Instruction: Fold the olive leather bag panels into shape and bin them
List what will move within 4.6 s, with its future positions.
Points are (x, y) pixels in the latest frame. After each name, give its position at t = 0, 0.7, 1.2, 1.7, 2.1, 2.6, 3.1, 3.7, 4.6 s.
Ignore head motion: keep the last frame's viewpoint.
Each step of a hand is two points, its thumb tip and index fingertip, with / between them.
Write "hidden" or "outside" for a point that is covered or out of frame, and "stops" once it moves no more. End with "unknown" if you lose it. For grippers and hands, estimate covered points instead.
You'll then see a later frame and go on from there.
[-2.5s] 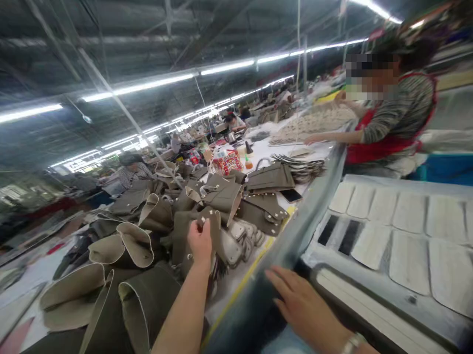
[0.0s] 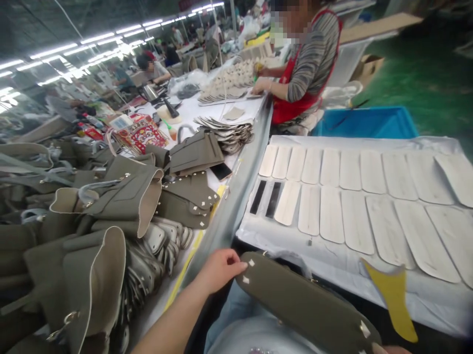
olive studded base panel: (305, 305) (289, 297) (290, 303) (297, 303) (301, 308) (301, 312) (302, 309) (308, 320) (297, 305)
left hand: (245, 264)/(238, 270) (241, 262)/(233, 267) (240, 262)/(233, 267) (243, 261)/(236, 265) (260, 268)/(264, 253) outside/(366, 325) outside/(371, 328) (266, 285)/(256, 260) (243, 262)/(237, 268)

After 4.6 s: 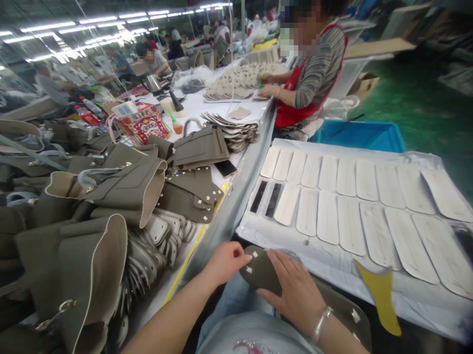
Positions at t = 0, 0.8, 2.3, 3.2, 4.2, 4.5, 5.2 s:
olive leather bag body: hidden hidden hidden hidden (292, 269) (288, 278) (279, 297)
left hand: (251, 257)/(243, 262) (248, 258)/(249, 245) (248, 264)/(254, 249) (291, 316)/(303, 275) (283, 310)/(294, 269) (300, 326)/(312, 281) (287, 317)/(299, 274)
right hand: (263, 288)/(267, 254) (264, 284)/(267, 253) (254, 273)/(257, 249) (331, 340)/(331, 291) (331, 286)/(330, 285) (363, 333)/outside (331, 297)/(345, 321)

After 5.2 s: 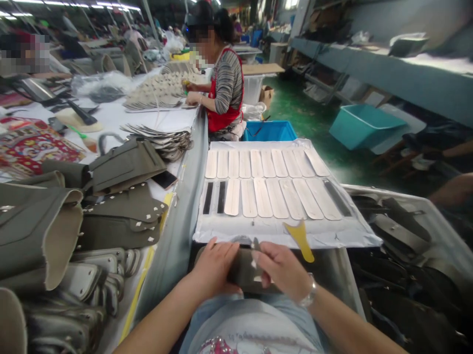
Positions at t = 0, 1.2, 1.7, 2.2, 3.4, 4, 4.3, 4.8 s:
olive studded base panel: (240, 267) (207, 249) (247, 266) (250, 266) (250, 265) (250, 269) stops
olive leather bag body: (238, 277) hidden (239, 246) (246, 244) hidden hidden hidden hidden
right hand: (253, 257)/(263, 269) (203, 239)/(214, 254) (286, 269)/(301, 283) (288, 269)/(302, 282) (298, 271)/(307, 288) (294, 273)/(308, 287) (291, 270)/(301, 280) (285, 274)/(289, 247)

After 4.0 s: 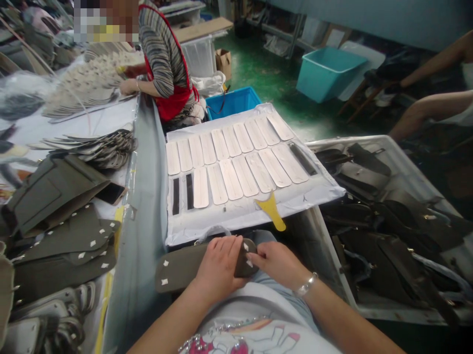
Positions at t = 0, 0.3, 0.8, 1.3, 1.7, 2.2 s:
olive studded base panel: (205, 265) (205, 265) (205, 266) (188, 265) stops
left hand: (245, 277)/(245, 240) (245, 278)/(245, 240) (228, 292)/(230, 261) (171, 296)/(170, 254) (147, 273)/(154, 250) (143, 267)/(153, 251)
right hand: (251, 255)/(265, 265) (249, 253)/(261, 259) (239, 260)/(244, 229) (192, 282)/(186, 249) (181, 282)/(180, 247) (157, 260)/(175, 256)

